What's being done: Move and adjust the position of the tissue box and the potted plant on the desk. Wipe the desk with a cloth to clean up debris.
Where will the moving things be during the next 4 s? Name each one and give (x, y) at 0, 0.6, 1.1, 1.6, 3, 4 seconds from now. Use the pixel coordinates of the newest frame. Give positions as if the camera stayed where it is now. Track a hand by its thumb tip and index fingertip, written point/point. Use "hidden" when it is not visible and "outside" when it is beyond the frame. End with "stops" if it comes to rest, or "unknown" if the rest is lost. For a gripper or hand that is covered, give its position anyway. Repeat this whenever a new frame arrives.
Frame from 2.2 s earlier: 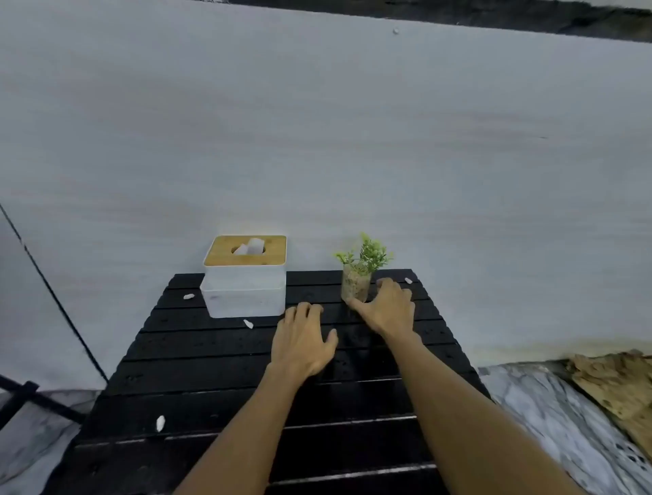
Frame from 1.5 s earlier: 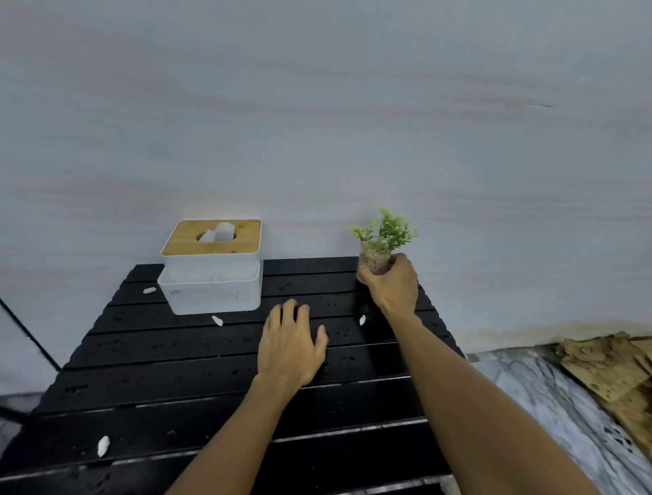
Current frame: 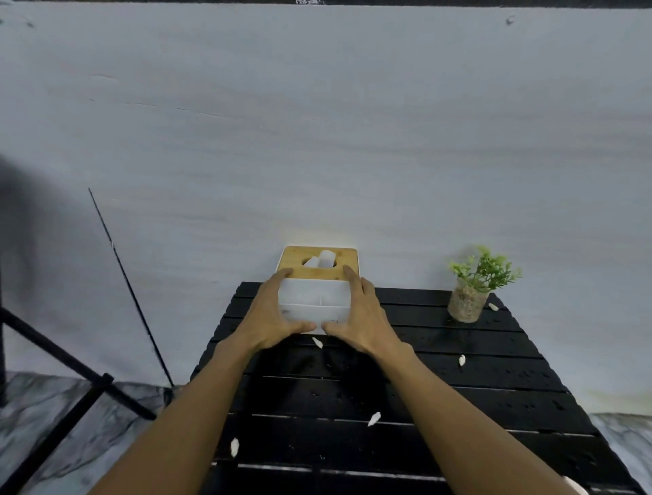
white tissue box with wooden lid: (317, 289) (343, 264) (400, 270) (400, 286) (396, 295) (396, 295)
left hand: (319, 330)/(291, 274) (340, 313)/(313, 256) (401, 322)/(373, 264) (396, 328)/(373, 275) (407, 483)/(386, 426) outside
right hand: (323, 328)/(347, 268) (344, 315)/(376, 254) (401, 321)/(433, 258) (394, 332)/(428, 273) (572, 476)/(564, 436) outside

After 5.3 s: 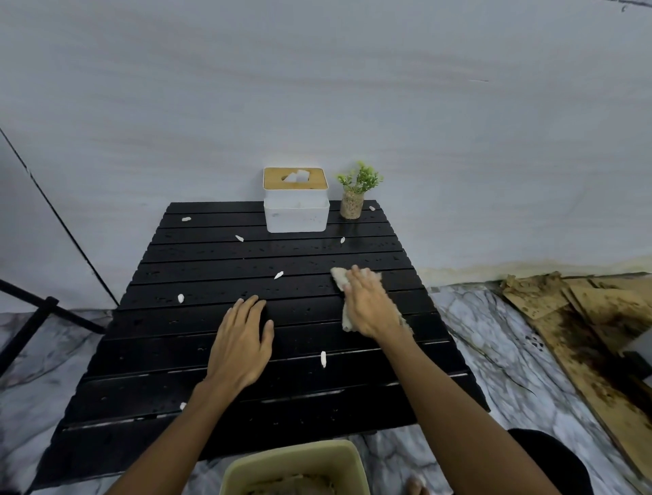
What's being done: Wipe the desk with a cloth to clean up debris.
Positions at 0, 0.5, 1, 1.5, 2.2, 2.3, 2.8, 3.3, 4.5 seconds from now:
grey-white cloth: (356, 293) (397, 287) (362, 294) (372, 255) (372, 236) (359, 239) (369, 244) (319, 247) (276, 241)
left hand: (270, 323)/(261, 304) (262, 309)/(253, 290) (262, 289)/(256, 273) (265, 289)/(257, 273) (266, 279)/(258, 264) (266, 279)/(258, 265) (265, 279)/(258, 263) (264, 280)/(259, 264) (251, 277)/(248, 261)
right hand: (350, 286)/(351, 273) (398, 284)/(406, 276) (360, 286)/(358, 274) (368, 256)/(372, 243) (373, 239)/(373, 238) (358, 238)/(356, 234) (375, 225)/(362, 230) (317, 251)/(313, 242) (272, 248)/(268, 244)

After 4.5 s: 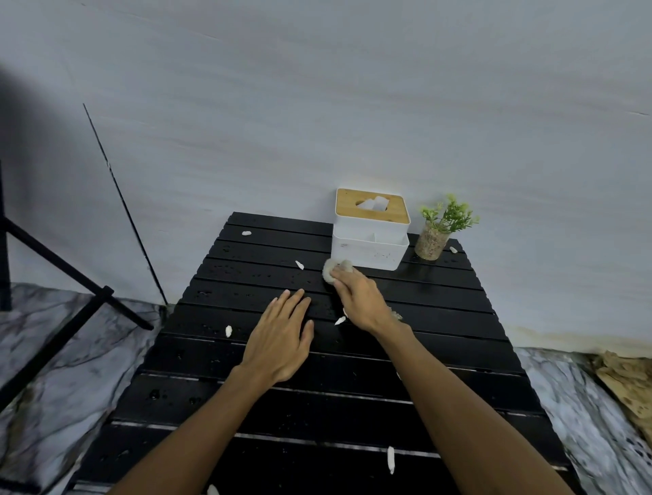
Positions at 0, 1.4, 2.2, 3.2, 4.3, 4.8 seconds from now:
small potted plant: (436, 234) (436, 234) (436, 234) (438, 233) (438, 208) (430, 200)
grey-white cloth: (340, 276) (376, 291) (445, 301) (460, 307) (450, 243) (455, 243)
left hand: (311, 323)/(308, 297) (291, 321)/(295, 293) (356, 306)/(360, 286) (445, 257)/(428, 245) (443, 234)/(419, 212) (435, 225)/(410, 204)
right hand: (336, 285)/(331, 278) (378, 300)/(369, 297) (439, 316)/(438, 305) (450, 322)/(449, 311) (450, 251)/(441, 251) (459, 248)/(445, 248)

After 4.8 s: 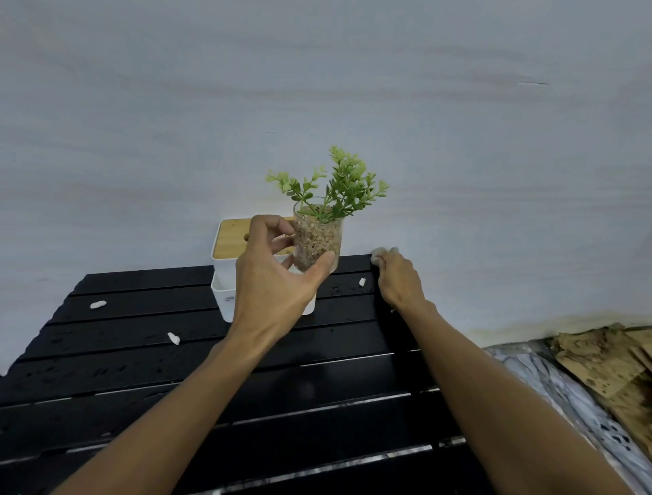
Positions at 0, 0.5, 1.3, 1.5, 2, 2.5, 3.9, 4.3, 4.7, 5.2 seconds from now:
white tissue box with wooden lid: (250, 268) (250, 268) (250, 268) (250, 268) (250, 268) (250, 268) (250, 268) (264, 268) (240, 244) (188, 208)
small potted plant: (320, 223) (317, 210) (330, 203) (334, 204) (349, 204) (374, 227) (370, 261) stops
grey-white cloth: (383, 259) (356, 286) (340, 316) (373, 294) (337, 330) (400, 324) (393, 325) (377, 318) (286, 316) (329, 289)
white debris scrap: (362, 282) (362, 282) (354, 339) (356, 342) (356, 363) (360, 412) stops
left hand: (332, 257)/(292, 233) (329, 246)/(285, 220) (343, 239)/(297, 215) (345, 240)/(299, 214) (360, 242)/(315, 215) (389, 256)/(351, 237) (245, 325)/(240, 302) (235, 315)/(241, 309) (200, 291)/(209, 287) (159, 259)/(163, 249)
right hand: (389, 265)/(374, 268) (362, 278)/(345, 281) (351, 327)/(337, 323) (378, 295)/(361, 289) (344, 347)/(328, 333) (398, 323)/(385, 318) (393, 337)/(385, 325) (372, 327)/(366, 317) (281, 330)/(273, 333) (333, 312)/(315, 307)

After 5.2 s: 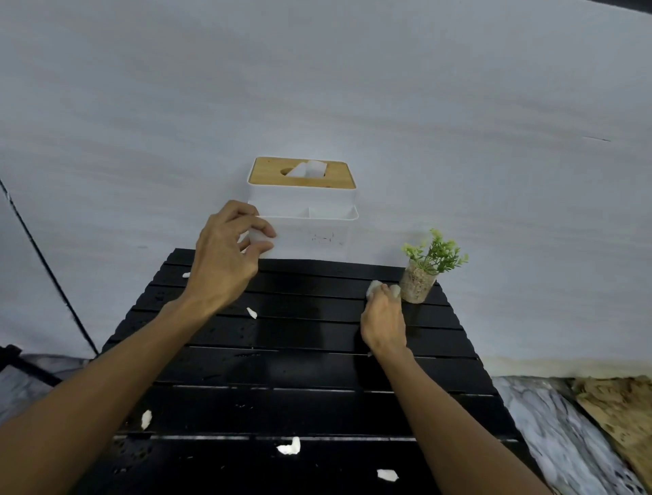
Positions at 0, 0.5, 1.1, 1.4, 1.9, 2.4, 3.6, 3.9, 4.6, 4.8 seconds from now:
white tissue box with wooden lid: (302, 208) (305, 202) (313, 196) (310, 193) (307, 195) (326, 216) (344, 265) stops
grey-white cloth: (382, 293) (353, 279) (323, 262) (271, 305) (303, 271) (354, 315) (361, 360) (441, 369) (410, 428) (452, 418)
left hand: (270, 245)/(276, 238) (274, 238)/(279, 230) (280, 233)/(285, 220) (276, 229)/(282, 214) (270, 231)/(275, 216) (289, 250)/(295, 237) (318, 305)/(315, 300) (313, 302)/(307, 289) (127, 490)/(142, 428) outside/(134, 415)
right hand: (383, 313)/(368, 306) (356, 286)/(344, 285) (320, 277)/(310, 277) (278, 315)/(267, 303) (297, 279)/(294, 282) (343, 301)/(329, 298) (374, 370)/(357, 359) (430, 336)/(413, 329) (416, 395)/(401, 380) (439, 414)/(440, 395)

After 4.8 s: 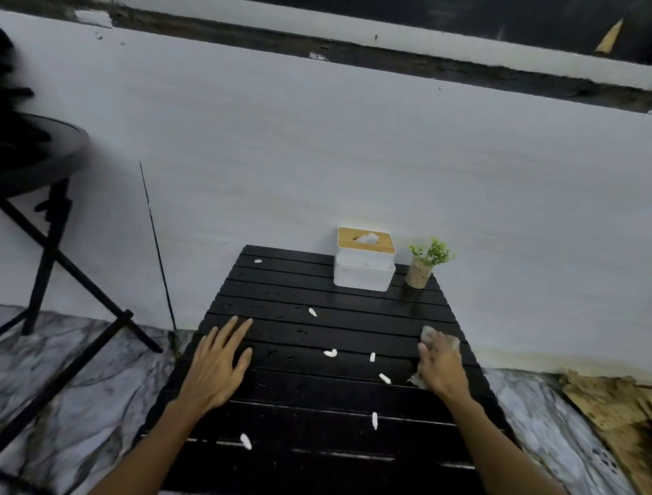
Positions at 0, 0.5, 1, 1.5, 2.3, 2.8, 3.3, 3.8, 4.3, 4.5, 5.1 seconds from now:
grey-white cloth: (432, 352) (362, 301) (319, 282) (297, 280) (306, 256) (257, 246) (251, 268) (242, 265) (259, 272) (255, 267) (252, 273)
white debris scrap: (258, 261) (258, 261) (258, 261) (258, 261) (258, 261) (258, 261) (258, 261) (256, 289) (250, 319) stops
left hand: (249, 352)/(247, 323) (244, 342)/(231, 318) (241, 318)/(239, 303) (238, 315)/(236, 301) (239, 308)/(237, 291) (237, 306)/(238, 292) (235, 308)/(237, 291) (233, 312)/(239, 294) (223, 337)/(226, 320) stops
right hand: (423, 348)/(426, 340) (355, 312)/(348, 306) (319, 284)/(315, 285) (302, 282)/(293, 280) (306, 261)/(299, 262) (257, 255)/(251, 257) (259, 266)/(248, 267) (246, 273)/(237, 271) (263, 273)/(253, 272) (255, 273)/(251, 278) (257, 273)/(248, 275)

